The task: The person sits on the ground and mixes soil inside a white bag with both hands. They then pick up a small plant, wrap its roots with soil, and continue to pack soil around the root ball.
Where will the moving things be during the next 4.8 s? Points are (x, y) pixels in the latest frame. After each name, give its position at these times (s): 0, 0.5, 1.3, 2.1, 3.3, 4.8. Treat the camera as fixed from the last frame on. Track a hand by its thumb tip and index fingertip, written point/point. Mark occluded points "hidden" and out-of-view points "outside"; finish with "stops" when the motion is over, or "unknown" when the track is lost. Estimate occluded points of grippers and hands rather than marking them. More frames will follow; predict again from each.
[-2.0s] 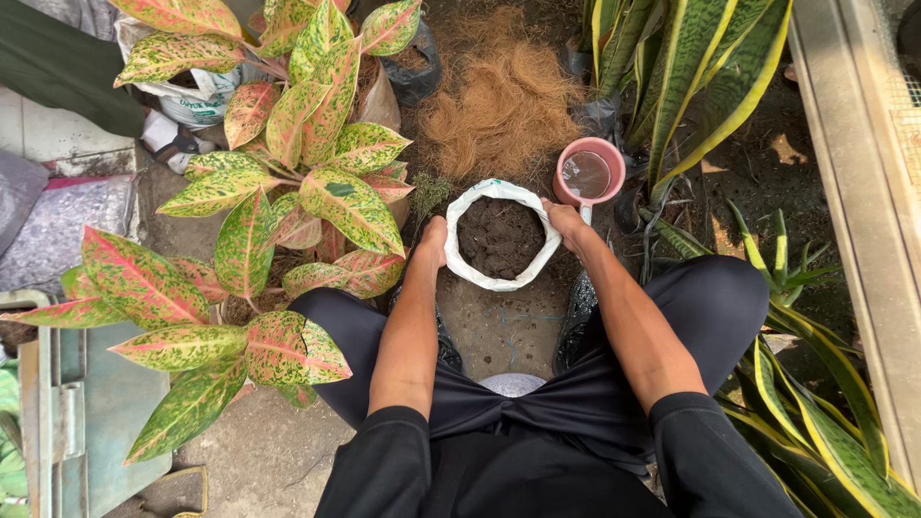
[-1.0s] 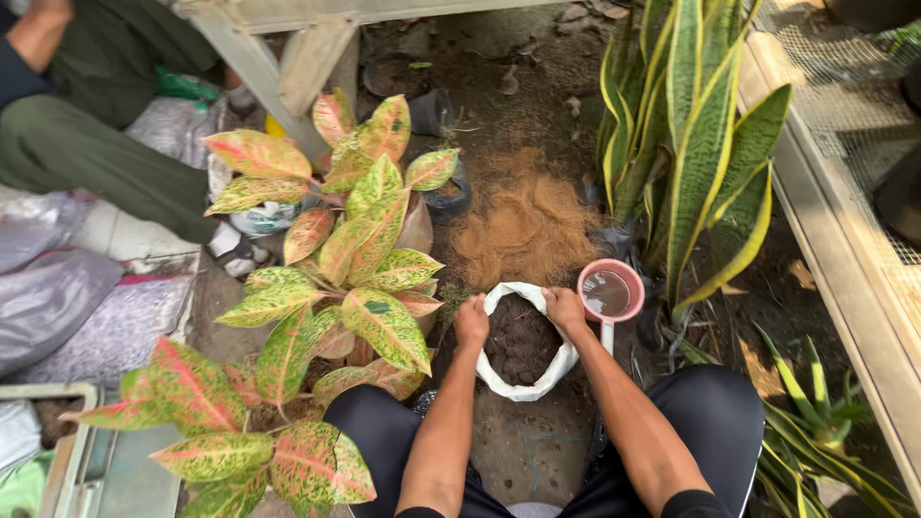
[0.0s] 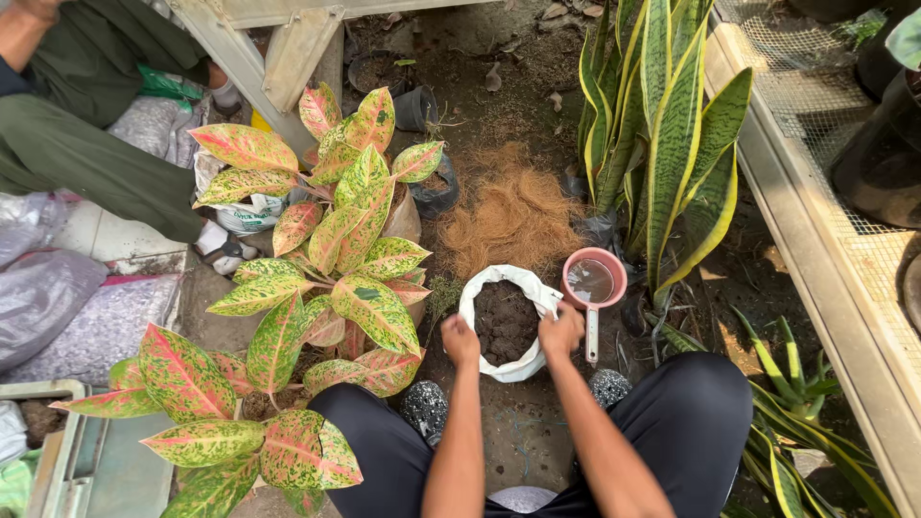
left hand: (459, 305)/(455, 306) (481, 332)/(477, 336) (469, 340)/(480, 325) (471, 316)/(470, 322) (465, 317)/(471, 335) (515, 330)/(498, 295)
right hand: (547, 311)/(560, 303) (536, 330)/(535, 335) (544, 345)/(523, 331) (546, 320)/(560, 318) (557, 322)/(545, 327) (541, 288)/(546, 284)

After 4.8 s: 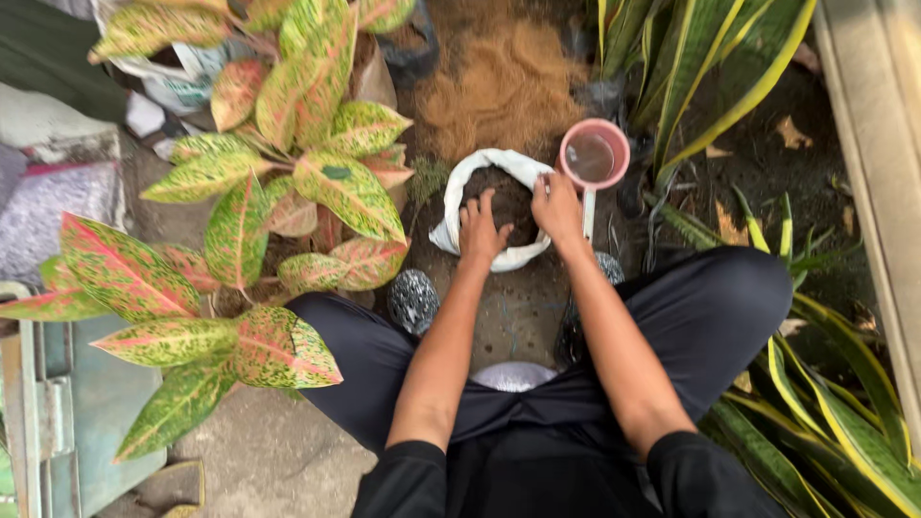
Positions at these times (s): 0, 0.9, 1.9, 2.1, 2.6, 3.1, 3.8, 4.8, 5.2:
dark potting soil: (504, 206) (499, 217) (505, 219) (504, 221) (493, 222) (487, 214) (487, 214) (496, 219) (499, 209)
left hand: (509, 231)/(490, 193) (481, 199)/(477, 189) (498, 207)/(487, 197) (495, 206)/(486, 202) (484, 194)/(478, 192) (481, 176)/(475, 170) (518, 267)/(526, 265) (487, 213)/(484, 198) (473, 230)/(485, 186)
right hand: (539, 183)/(544, 178) (523, 212)/(527, 202) (516, 215)/(525, 197) (514, 216)/(521, 200) (511, 208)/(522, 197) (510, 208)/(519, 195) (513, 216)/(515, 200) (511, 232)/(517, 213) (516, 240)/(520, 225)

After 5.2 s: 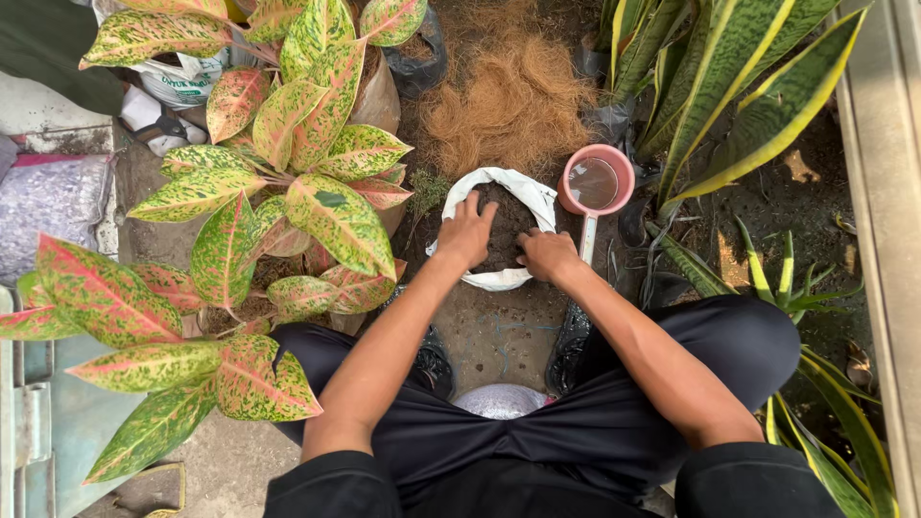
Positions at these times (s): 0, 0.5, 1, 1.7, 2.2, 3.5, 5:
left hand: (476, 248)/(490, 204) (495, 272)/(506, 213) (493, 272)/(509, 224) (498, 237)/(494, 223) (499, 237)/(499, 225) (516, 229)/(509, 198) (500, 223)/(499, 197)
right hand: (519, 260)/(524, 243) (517, 260)/(520, 246) (518, 258)/(524, 245) (518, 255)/(529, 239) (513, 245)/(523, 224) (517, 212)/(518, 202) (505, 220)/(503, 203)

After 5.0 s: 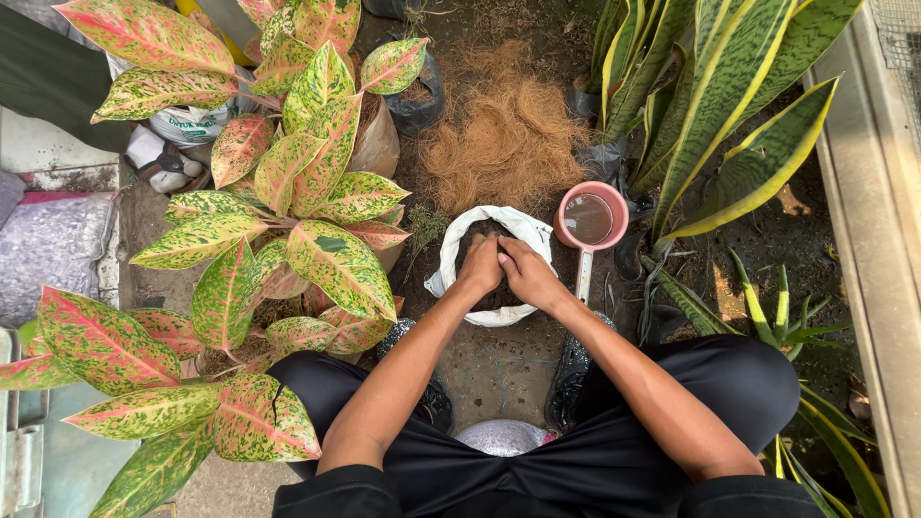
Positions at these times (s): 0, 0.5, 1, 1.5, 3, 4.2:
left hand: (497, 257)/(496, 232) (499, 247)/(499, 233) (502, 249)/(508, 248) (493, 253)/(491, 252) (511, 273)/(499, 243) (499, 276)/(519, 240)
right hand: (503, 257)/(501, 240) (499, 248)/(504, 238) (497, 247)/(503, 241) (499, 248)/(505, 238) (516, 293)/(519, 275) (523, 295)/(517, 278)

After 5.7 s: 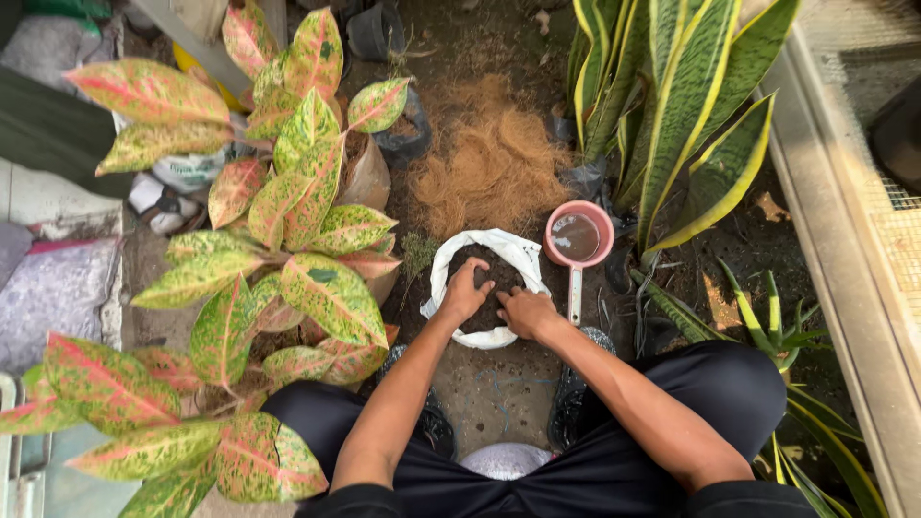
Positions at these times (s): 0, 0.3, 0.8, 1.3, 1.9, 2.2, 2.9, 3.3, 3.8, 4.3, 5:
dark potting soil: (492, 282) (489, 287) (488, 282) (490, 285) (486, 277) (486, 278) (489, 280) (492, 282) (485, 289) stops
left hand: (495, 281)/(486, 265) (486, 261)/(472, 275) (475, 295)/(489, 257) (499, 277)/(492, 248) (495, 322)/(479, 259) (494, 321)/(476, 258) (470, 288)/(481, 259) (482, 281)/(476, 266) (481, 274)/(483, 256) (465, 266)/(457, 252) (464, 275)/(471, 264)
right hand: (500, 313)/(501, 296) (500, 313)/(500, 290) (499, 312)/(502, 289) (500, 313)/(501, 291) (506, 309)/(509, 303) (504, 309)/(509, 300) (502, 311)/(514, 305) (499, 312)/(512, 304) (500, 314)/(513, 309) (499, 317)/(512, 314) (500, 315)/(506, 306)

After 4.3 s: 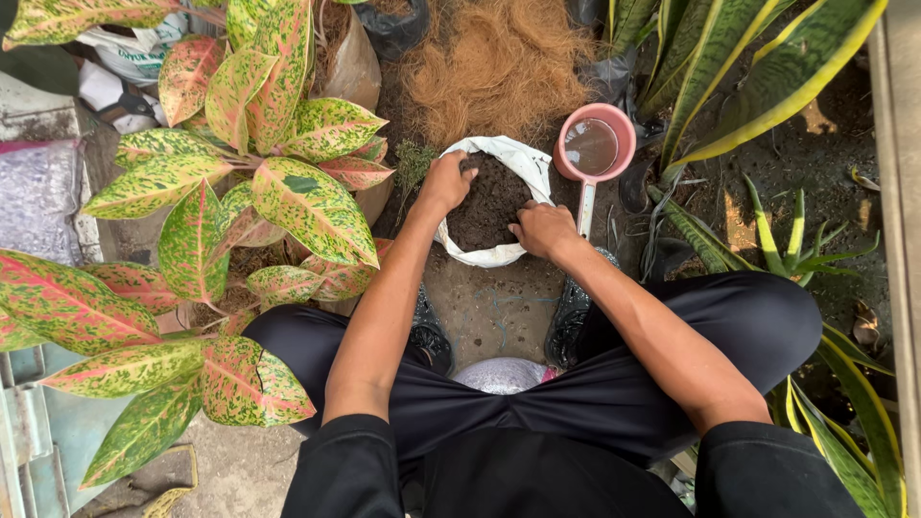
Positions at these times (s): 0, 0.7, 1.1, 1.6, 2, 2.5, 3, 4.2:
left hand: (474, 171)/(465, 154) (474, 181)/(482, 169) (479, 241)/(474, 169) (487, 246)/(475, 169) (492, 245)/(475, 172) (494, 213)/(480, 161) (502, 189)/(489, 184) (486, 200)/(489, 168)

